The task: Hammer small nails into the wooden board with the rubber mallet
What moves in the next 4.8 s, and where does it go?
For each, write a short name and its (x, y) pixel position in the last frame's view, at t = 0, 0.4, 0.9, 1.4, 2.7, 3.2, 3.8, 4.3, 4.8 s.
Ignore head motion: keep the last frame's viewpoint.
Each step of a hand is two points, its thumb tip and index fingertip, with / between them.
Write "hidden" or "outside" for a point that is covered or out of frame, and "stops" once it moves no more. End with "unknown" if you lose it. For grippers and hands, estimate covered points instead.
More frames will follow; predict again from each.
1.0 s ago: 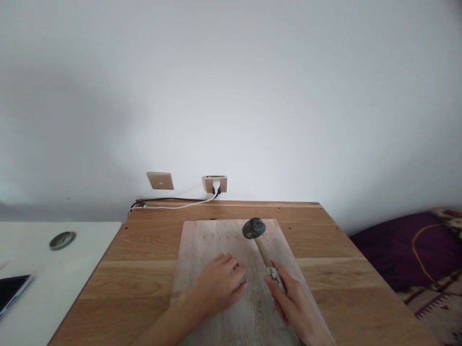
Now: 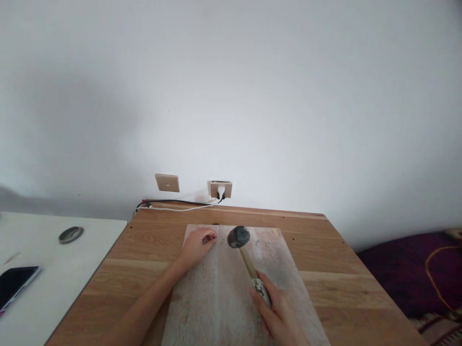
rubber mallet with black head and worn white handle: (253, 273) (246, 268) (235, 265) (244, 266) (245, 272) (225, 265) (264, 284) (263, 308) (264, 278)
left hand: (212, 240)/(217, 240) (211, 241)/(216, 242) (212, 242)/(218, 228) (212, 243)/(217, 230) (205, 241)/(207, 243) (202, 242)/(207, 228) (205, 242)/(208, 229) (205, 235)/(206, 225) (183, 293)/(188, 278)
right hand: (252, 285)/(247, 275) (246, 282)/(244, 272) (235, 278)/(233, 267) (246, 279)/(242, 269) (242, 285)/(241, 274) (226, 279)/(223, 268) (262, 295)/(252, 292) (250, 301)/(255, 324) (297, 331)/(293, 308)

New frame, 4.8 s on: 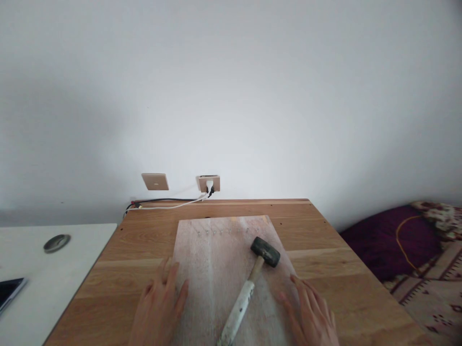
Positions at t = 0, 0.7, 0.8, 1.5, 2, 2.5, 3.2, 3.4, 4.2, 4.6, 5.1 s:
pale wooden board: (233, 274) (305, 267) (312, 268) (262, 256) (231, 262) stops
left hand: (179, 285)/(183, 271) (272, 310)/(274, 277) (284, 321)/(285, 287) (221, 290)/(228, 278) (213, 322)/(217, 307) (230, 315)/(230, 310) (201, 223)/(207, 224) (202, 215)/(203, 215) (208, 218)/(208, 226) (213, 224)/(211, 228) (215, 216)/(212, 226)
right hand: (285, 305)/(282, 286) (375, 299)/(355, 282) (384, 306)/(362, 286) (350, 307)/(324, 288) (280, 258)/(282, 248) (265, 238)/(269, 223) (246, 218)/(248, 211) (251, 206)/(251, 208) (240, 215)/(242, 209) (233, 219)/(236, 214) (232, 219)/(234, 215)

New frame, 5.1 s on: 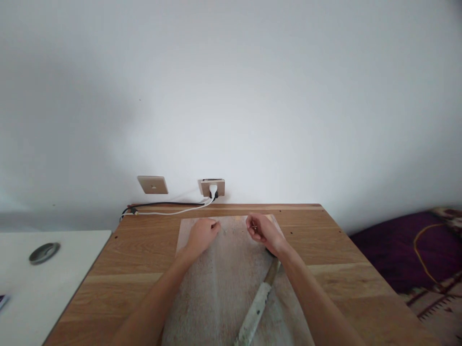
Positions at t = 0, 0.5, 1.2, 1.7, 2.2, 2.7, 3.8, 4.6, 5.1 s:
pale wooden board: (234, 275) (234, 275) (234, 275) (234, 275) (234, 275) (234, 275) (200, 284) (159, 285) (159, 285)
bunch of small metal nails: hidden hidden (227, 242) hidden hidden hidden (243, 281) stops
left hand: (218, 223)/(215, 235) (220, 226)/(218, 233) (226, 228)/(231, 235) (242, 252)/(240, 259) (233, 261)/(242, 269) (243, 289)/(250, 264) (151, 298)/(154, 281) (76, 305)/(67, 280) (102, 296)/(92, 276)
right hand: (237, 228)/(239, 222) (230, 224)/(233, 220) (232, 229)/(237, 241) (266, 238)/(259, 233) (295, 278)/(286, 270) (297, 287)/(288, 278) (264, 296)/(263, 288) (226, 308)/(222, 291) (228, 305)/(224, 286)

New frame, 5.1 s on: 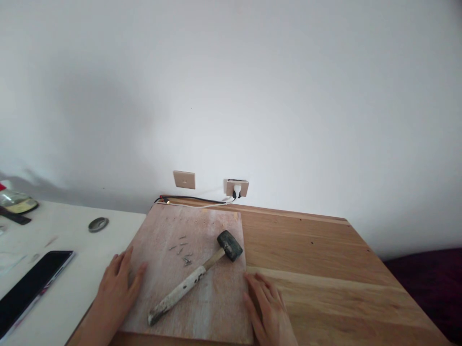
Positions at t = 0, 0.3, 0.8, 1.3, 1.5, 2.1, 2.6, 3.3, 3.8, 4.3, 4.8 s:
rubber mallet with black head and worn white handle: (201, 270) (201, 270) (201, 270) (201, 270) (283, 295) (318, 298) (313, 297) (312, 296) (322, 281) (308, 269) (315, 274)
pale wooden board: (188, 263) (218, 269) (265, 281) (261, 276) stops
left hand: (141, 264)/(133, 248) (168, 266)/(164, 250) (202, 288)/(203, 270) (200, 283)/(204, 268) (221, 266)/(225, 258) (231, 243)/(231, 245) (249, 238)/(249, 243) (278, 238)/(284, 243) (276, 241)/(286, 233) (276, 240)/(284, 229) (271, 256)/(276, 261)
right hand: (247, 296)/(243, 278) (282, 300)/(277, 285) (339, 320)/(330, 306) (312, 305)/(305, 285) (277, 291)/(271, 294) (321, 320)/(310, 297) (316, 316)/(309, 294) (314, 315)/(305, 294) (322, 295)/(314, 281) (306, 280)/(301, 267) (314, 286)/(308, 274)

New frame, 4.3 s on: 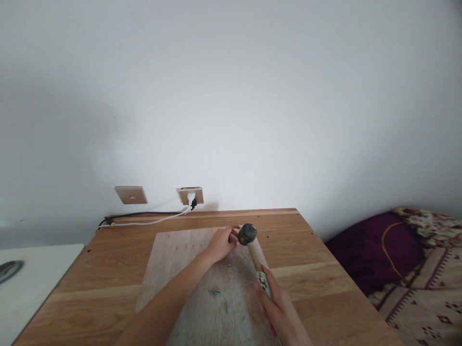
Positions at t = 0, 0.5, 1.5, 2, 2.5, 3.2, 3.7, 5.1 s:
rubber mallet with black head and worn white handle: (258, 267) (263, 271) hidden hidden hidden (256, 276) (240, 270) (244, 274)
left hand: (234, 244)/(241, 230) (227, 262)/(233, 265) (224, 244)/(232, 236) (197, 266)/(204, 262) (201, 261)/(205, 259) (218, 244)/(223, 248) (218, 245)/(222, 233) (207, 244)/(211, 250)

